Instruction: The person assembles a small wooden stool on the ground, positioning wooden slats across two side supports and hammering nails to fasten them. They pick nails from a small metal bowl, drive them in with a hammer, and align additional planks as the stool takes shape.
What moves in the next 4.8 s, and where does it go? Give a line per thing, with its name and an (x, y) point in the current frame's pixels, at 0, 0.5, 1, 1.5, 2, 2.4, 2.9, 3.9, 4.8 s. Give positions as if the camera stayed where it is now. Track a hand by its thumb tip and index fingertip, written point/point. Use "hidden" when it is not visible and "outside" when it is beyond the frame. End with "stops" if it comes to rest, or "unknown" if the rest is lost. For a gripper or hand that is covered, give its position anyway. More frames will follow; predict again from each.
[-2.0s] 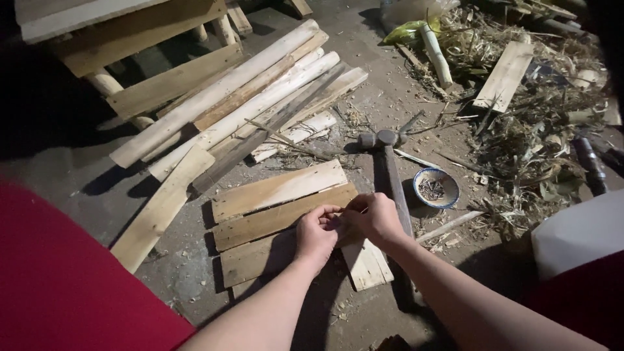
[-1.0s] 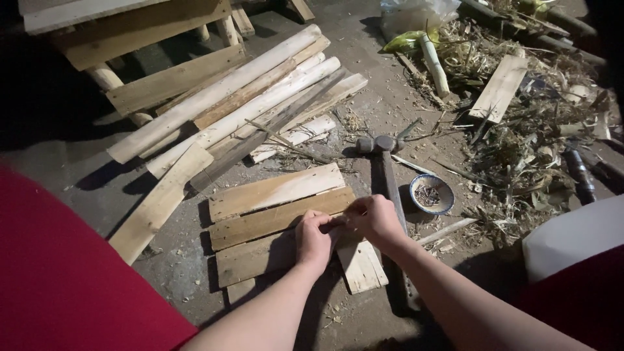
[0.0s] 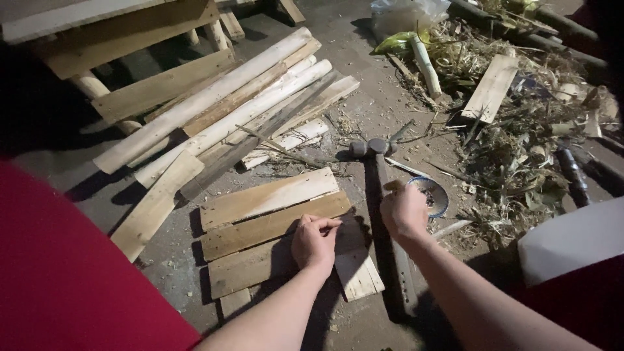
hammer with wooden handle: (381, 172) (381, 167) (381, 167) (379, 152) (373, 179) (367, 205) (357, 232) (356, 229) (349, 231)
left hand: (337, 230)/(340, 227) (336, 231)/(337, 227) (335, 231)/(335, 227) (343, 231)/(336, 228) (343, 230)/(342, 229) (340, 229)/(336, 229) (326, 230)/(327, 228) (328, 230)/(328, 230) (326, 233)/(321, 226)
right hand: (389, 196)/(379, 191) (379, 190)/(390, 189) (366, 185)/(392, 186) (372, 167)/(380, 169) (372, 198)/(383, 208) (369, 224)/(381, 221) (361, 245)/(374, 243) (361, 241)/(373, 243) (355, 244)/(368, 244)

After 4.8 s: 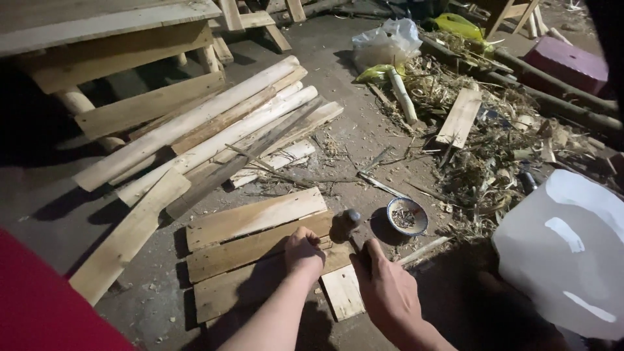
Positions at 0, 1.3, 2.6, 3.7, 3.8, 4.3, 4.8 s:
hammer with wooden handle: (355, 245) (362, 221) (360, 235) (363, 239) (366, 237) (369, 242) (370, 240)
left hand: (320, 252)/(316, 245) (276, 246)/(293, 250) (283, 256)/(289, 261) (284, 251)/(294, 257) (294, 255)/(299, 258) (289, 248)/(297, 252) (326, 257)/(328, 252)
right hand: (355, 260)/(366, 259) (360, 238)/(370, 244) (359, 250)/(368, 256) (356, 255)/(365, 261) (361, 251)/(368, 255) (362, 258)/(371, 256) (363, 257)/(374, 260)

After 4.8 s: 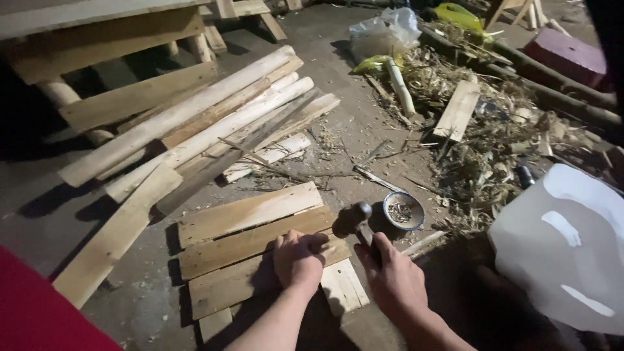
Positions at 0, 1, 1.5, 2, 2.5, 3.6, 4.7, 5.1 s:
hammer with wooden handle: (367, 235) (360, 247) (359, 239) (351, 235) (366, 231) (347, 244) (365, 238) (356, 237)
left hand: (323, 252)/(325, 246) (311, 245)/(309, 237) (312, 247)/(304, 239) (302, 236)/(303, 241) (326, 245)/(321, 241) (306, 247)/(309, 239) (312, 247)/(309, 239) (308, 245)/(306, 241)
right hand: (360, 251)/(371, 254) (357, 258)/(369, 263) (356, 252)/(365, 245) (351, 248)/(362, 250) (362, 242)/(373, 248) (351, 257)/(366, 260) (359, 249)/(371, 253) (356, 247)/(364, 242)

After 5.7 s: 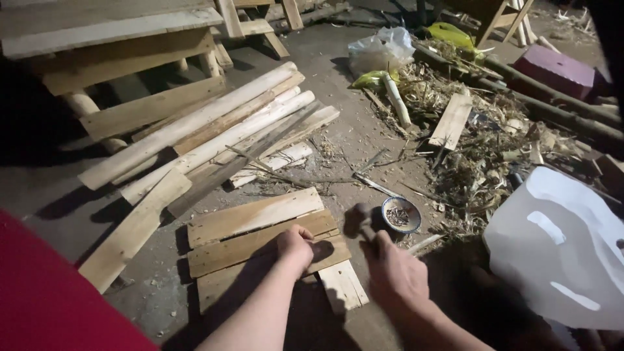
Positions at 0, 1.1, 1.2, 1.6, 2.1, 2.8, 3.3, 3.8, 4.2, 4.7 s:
hammer with wooden handle: (369, 234) (427, 256) (427, 256) (427, 256) (427, 256) (427, 256) (427, 256) (427, 256) (419, 258) (413, 260)
slatted wooden stool panel: (270, 253) (273, 247) (274, 247) (273, 247) (270, 248) (270, 247) (268, 246) (269, 242) (273, 211) (264, 194)
left hand: (304, 239)/(310, 242) (318, 272)/(325, 270) (322, 275)/(329, 273) (324, 249)/(329, 254) (320, 246)/(327, 254) (313, 241)/(326, 248) (304, 239)/(328, 253) (327, 244)/(331, 249) (327, 208)/(323, 213) (319, 198)/(323, 200)
right hand: (365, 246)/(375, 256) (359, 282)/(370, 280) (363, 278)/(372, 279) (368, 271)/(371, 278) (350, 237)/(350, 250) (339, 244)/(337, 253) (337, 240)/(333, 245) (343, 234)/(339, 245) (353, 215)/(346, 216) (359, 199)/(353, 217)

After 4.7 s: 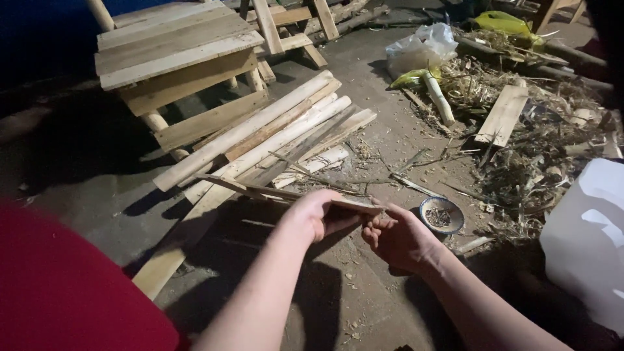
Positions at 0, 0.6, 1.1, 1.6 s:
hammer with wooden handle: (442, 265) (442, 268) (436, 264) (377, 258)
slatted wooden stool panel: (289, 197) (314, 235) (302, 247) (294, 250)
left hand: (341, 201)/(345, 203) (360, 252)/(356, 258) (337, 267)/(326, 277) (299, 273)/(288, 236)
right hand: (379, 201)/(373, 219) (453, 291)/(448, 283) (439, 290)/(441, 287) (387, 279)/(391, 268)

